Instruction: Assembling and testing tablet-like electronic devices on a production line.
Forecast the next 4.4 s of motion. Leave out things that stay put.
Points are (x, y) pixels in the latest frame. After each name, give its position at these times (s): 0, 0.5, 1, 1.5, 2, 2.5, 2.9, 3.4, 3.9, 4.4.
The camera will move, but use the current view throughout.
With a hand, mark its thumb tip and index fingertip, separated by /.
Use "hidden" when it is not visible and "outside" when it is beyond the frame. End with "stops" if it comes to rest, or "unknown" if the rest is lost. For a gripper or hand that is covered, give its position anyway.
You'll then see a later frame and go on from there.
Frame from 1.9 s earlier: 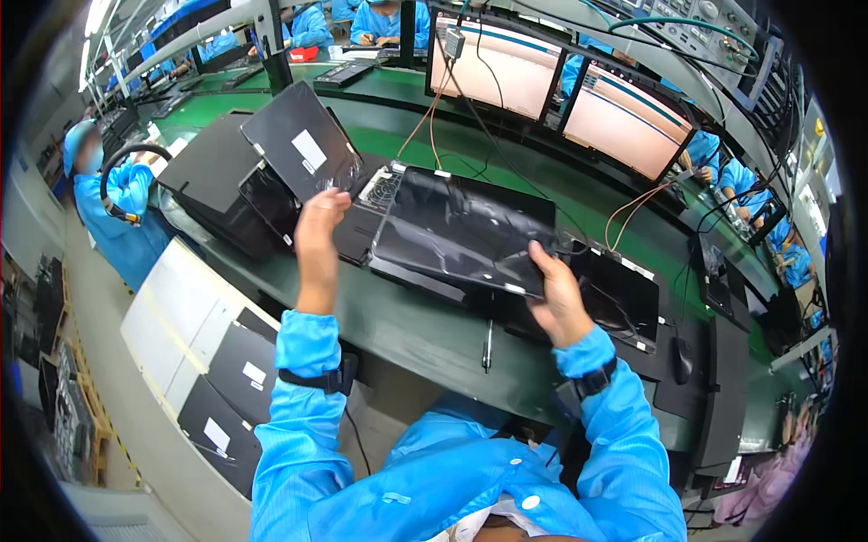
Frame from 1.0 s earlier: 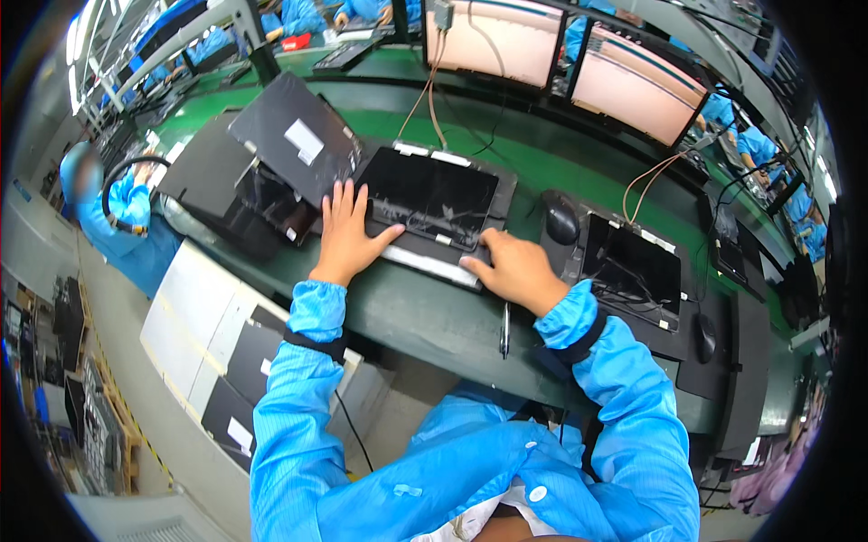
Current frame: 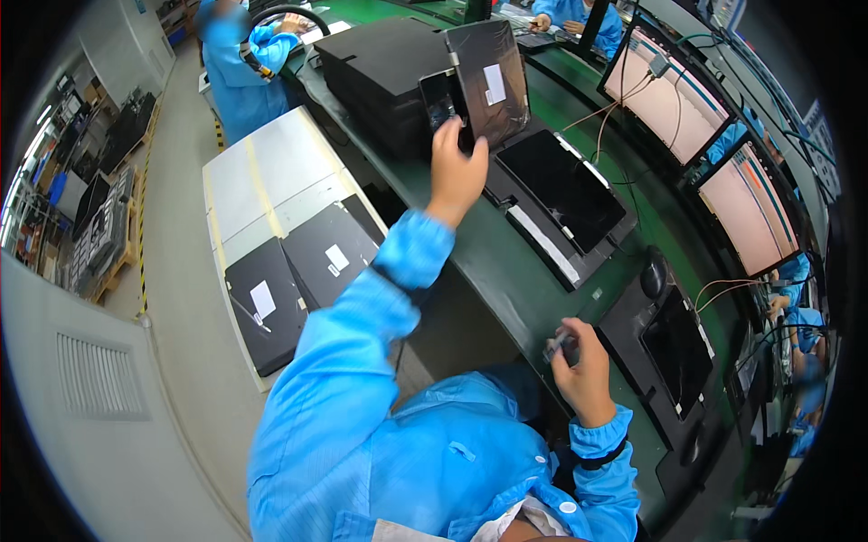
black pen: (557, 346) (397, 289) (379, 274) (293, 316) (327, 301) (611, 405) (659, 525) (653, 475) (634, 399) (591, 297)
film-wrapped tablet: (266, 302) (266, 302) (266, 302) (266, 302) (256, 295) (282, 268) (273, 239) (264, 202) stops
film-wrapped tablet: (334, 256) (334, 256) (334, 256) (334, 256) (334, 256) (341, 234) (335, 208) (327, 165) stops
black foam tray: hidden hidden hidden hidden hidden hidden (709, 503) (725, 419) (333, 286) (382, 275)
left hand: (483, 145)/(463, 123) (294, 345)/(256, 310) (260, 347)/(253, 324) (271, 345)/(263, 332) (276, 342)/(262, 328) (325, 303)/(323, 271) (292, 186)/(277, 166) (387, 257)/(438, 270) (252, 306)/(249, 295) (522, 342)/(550, 309)
right hand: (561, 337)/(567, 327) (371, 288)/(370, 282) (358, 275)/(359, 275) (276, 323)/(276, 318) (299, 303)/(298, 297) (598, 380)/(610, 363) (659, 510)/(682, 518) (654, 536)/(665, 535) (426, 341)/(417, 328) (629, 319)/(651, 291)

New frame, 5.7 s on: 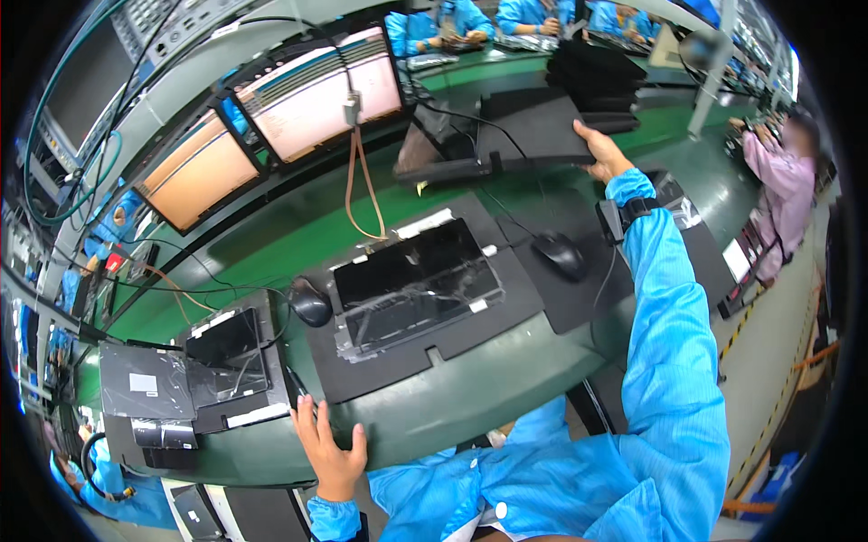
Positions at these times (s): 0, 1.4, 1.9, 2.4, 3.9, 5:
film-wrapped tablet: (415, 282) (415, 282) (415, 282) (415, 282) (432, 267) (267, 517)
black foam tray: (502, 135) hidden (763, 248) (762, 383) hidden hidden
film-wrapped tablet: (437, 141) hidden (705, 226) (701, 246) stops
black cable with silver plug: (492, 249) (492, 249) (492, 249) (492, 249) (507, 232) (454, 364)
left hand: (354, 428)/(325, 400) (400, 411)/(367, 385) (363, 415)/(345, 395) (351, 414)/(332, 391) (463, 312)/(427, 266) (260, 533)/outside
right hand: (580, 118)/(570, 126) (675, 138)/(660, 127) unknown

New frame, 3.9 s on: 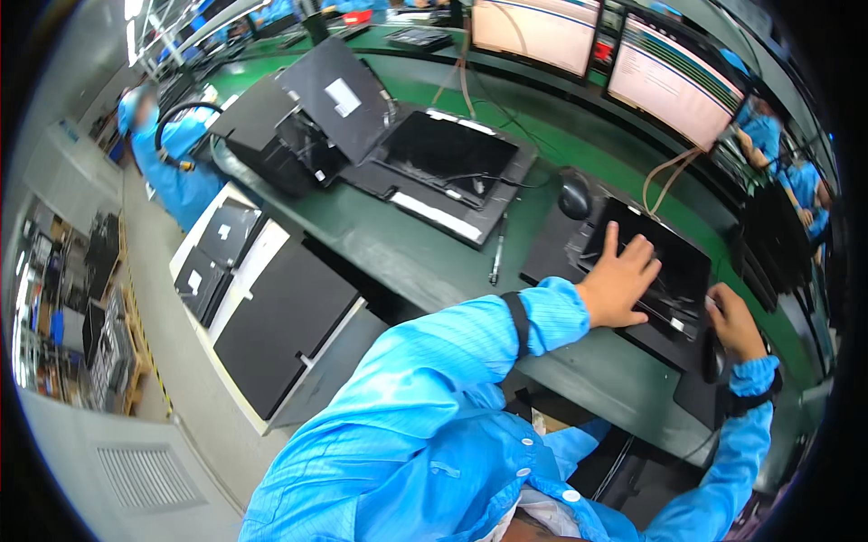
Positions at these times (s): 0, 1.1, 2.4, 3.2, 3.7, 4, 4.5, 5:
film-wrapped tablet: (339, 98) (339, 98) (337, 98) (190, 284) (250, 351) stops
film-wrapped tablet: (651, 267) (299, 293) stops
film-wrapped tablet: (767, 383) (767, 383) (767, 383) (767, 383) (767, 383) (767, 383) (770, 384) (791, 345)
black cable with silver plug: (709, 301) (618, 341) stops
left hand: (641, 316)/(654, 263) (262, 300)/(254, 311) (329, 129)/(318, 131) (183, 312)/(180, 298) (224, 359)/(215, 366) (379, 315)/(381, 305) (566, 412)/(580, 403) (614, 328)/(618, 366)
right hand: (708, 306)/(712, 300) (712, 353)/(742, 341) (661, 338)/(673, 315) (665, 323)/(679, 298) (678, 335)/(705, 315) (739, 398)/(760, 398) (747, 387)/(759, 376) (773, 382)/(786, 370)

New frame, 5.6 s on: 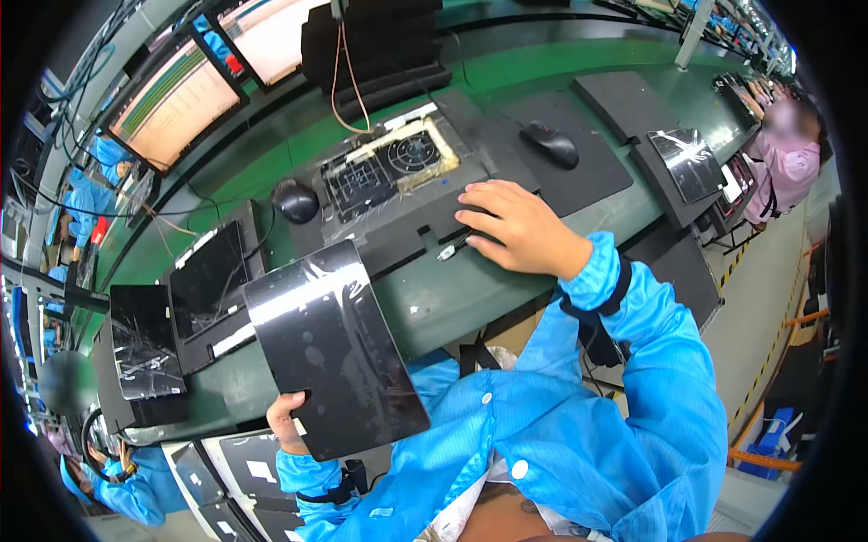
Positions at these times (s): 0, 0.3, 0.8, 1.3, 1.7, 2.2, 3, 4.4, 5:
black pen: (296, 304) (296, 304) (296, 304) (296, 304) (296, 304) (296, 304) (296, 304) (318, 315) (271, 455)
film-wrapped tablet: (335, 350) (341, 374) (387, 390) (401, 398) (401, 406) (411, 381) (405, 172) stops
black cable with silver plug: (448, 252) (448, 252) (425, 323) (426, 346) (436, 351) (490, 271) hidden hidden hidden
left hand: (292, 394)/(310, 365) (322, 432)/(323, 392) (350, 445)/(357, 414) (362, 449)/(370, 428) (389, 438)/(392, 425) (372, 393)/(389, 379) (394, 250)/(342, 207) (341, 332)/(332, 331) (346, 525)/(323, 538)
right hand: (477, 248)/(466, 223) (470, 265)/(460, 247) (447, 328)/(431, 313) (456, 340)/(430, 342) (470, 337)/(445, 349) (483, 323)/(453, 279) (465, 130)/(459, 144) (340, 304)/(313, 304) (274, 470)/(273, 465)

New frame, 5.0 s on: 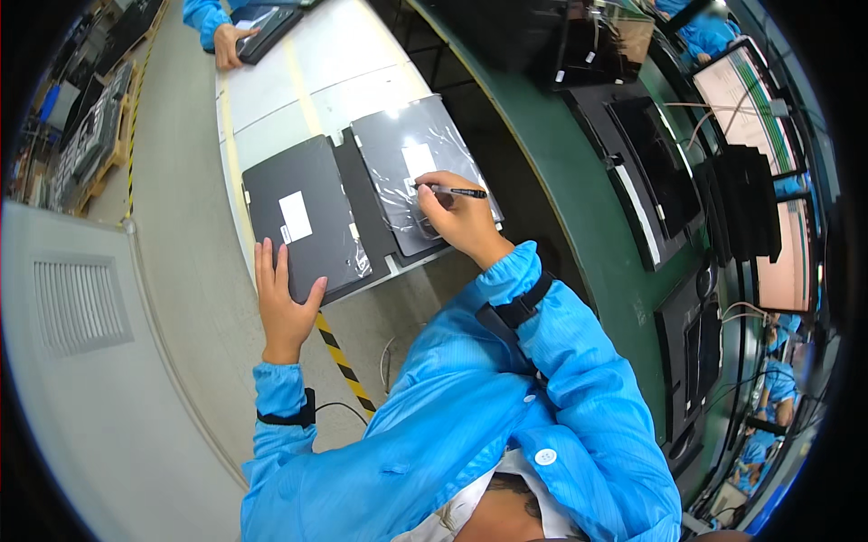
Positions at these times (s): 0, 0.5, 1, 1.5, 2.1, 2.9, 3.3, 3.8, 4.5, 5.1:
black pen: (453, 191) (451, 187) (324, 233) (356, 222) (624, 355) (654, 267) stops
film-wrapped tablet: (301, 217) (301, 217) (301, 217) (298, 210) (273, 137) hidden hidden hidden (261, 90) (261, 90)
film-wrapped tablet: (422, 167) (422, 167) (422, 167) (422, 167) (377, 91) hidden hidden hidden (346, 43) (346, 43)
black foam tray: (364, 201) (364, 201) (364, 201) (358, 181) (323, 104) hidden hidden hidden (305, 71) (305, 71)
film-wrapped tablet: (645, 520) (645, 520) (645, 520) (645, 520) (645, 520) (645, 520) (645, 520) (642, 518) (688, 402) (638, 369)
black foam tray: (642, 514) (642, 514) (642, 514) (642, 514) (642, 514) (642, 514) (642, 514) (640, 510) (702, 313) (354, 189)
left hand: (318, 278)/(285, 244) (298, 285)/(286, 265) (310, 282)/(291, 264) (326, 280)/(295, 256) (352, 169)/(347, 132) (620, 304)/(633, 301) (627, 320)/(636, 316) (629, 352)/(638, 353) (583, 404)/(606, 388) (322, 227)/(336, 222)
right hand: (423, 190)/(424, 186) (420, 188)/(420, 189) (299, 247)/(297, 237) (325, 217)/(318, 201) (608, 331)/(621, 314) (645, 440)/(662, 441) (575, 508)/(570, 518) (620, 529)/(615, 524) (647, 436)/(651, 410) (634, 409)/(633, 391)

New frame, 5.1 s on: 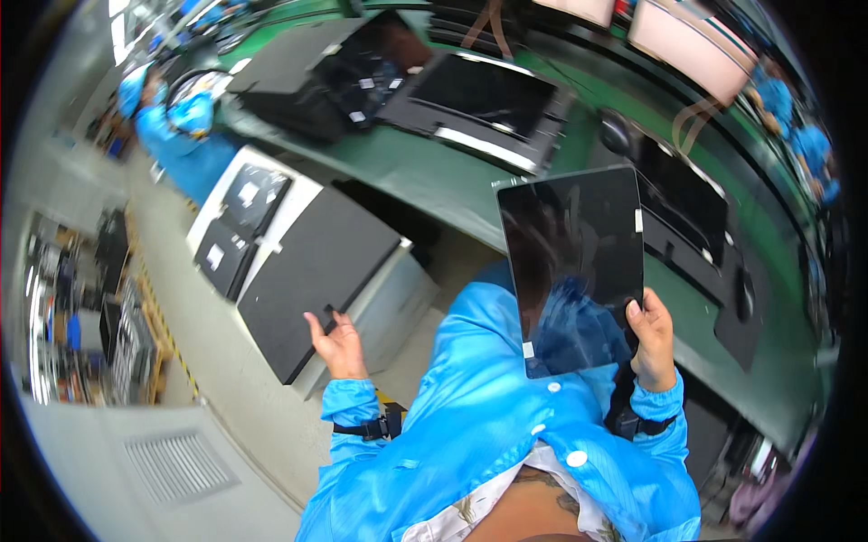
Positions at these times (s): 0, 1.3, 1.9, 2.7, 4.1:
film-wrapped tablet: (484, 95) (499, 92) (467, 74) (320, 252) (467, 251)
film-wrapped tablet: (572, 268) hidden hidden hidden (720, 465)
black foam tray: (317, 280) (315, 262) stops
left hand: (308, 316)/(318, 308) (511, 159)/(497, 102) (481, 96)/(492, 69) (276, 250)/(266, 252) (614, 340)/(623, 348)
right hand: (632, 306)/(623, 291) (569, 141)/(572, 130) (562, 86)/(568, 64) (593, 138)/(608, 115) (703, 510)/(712, 505)

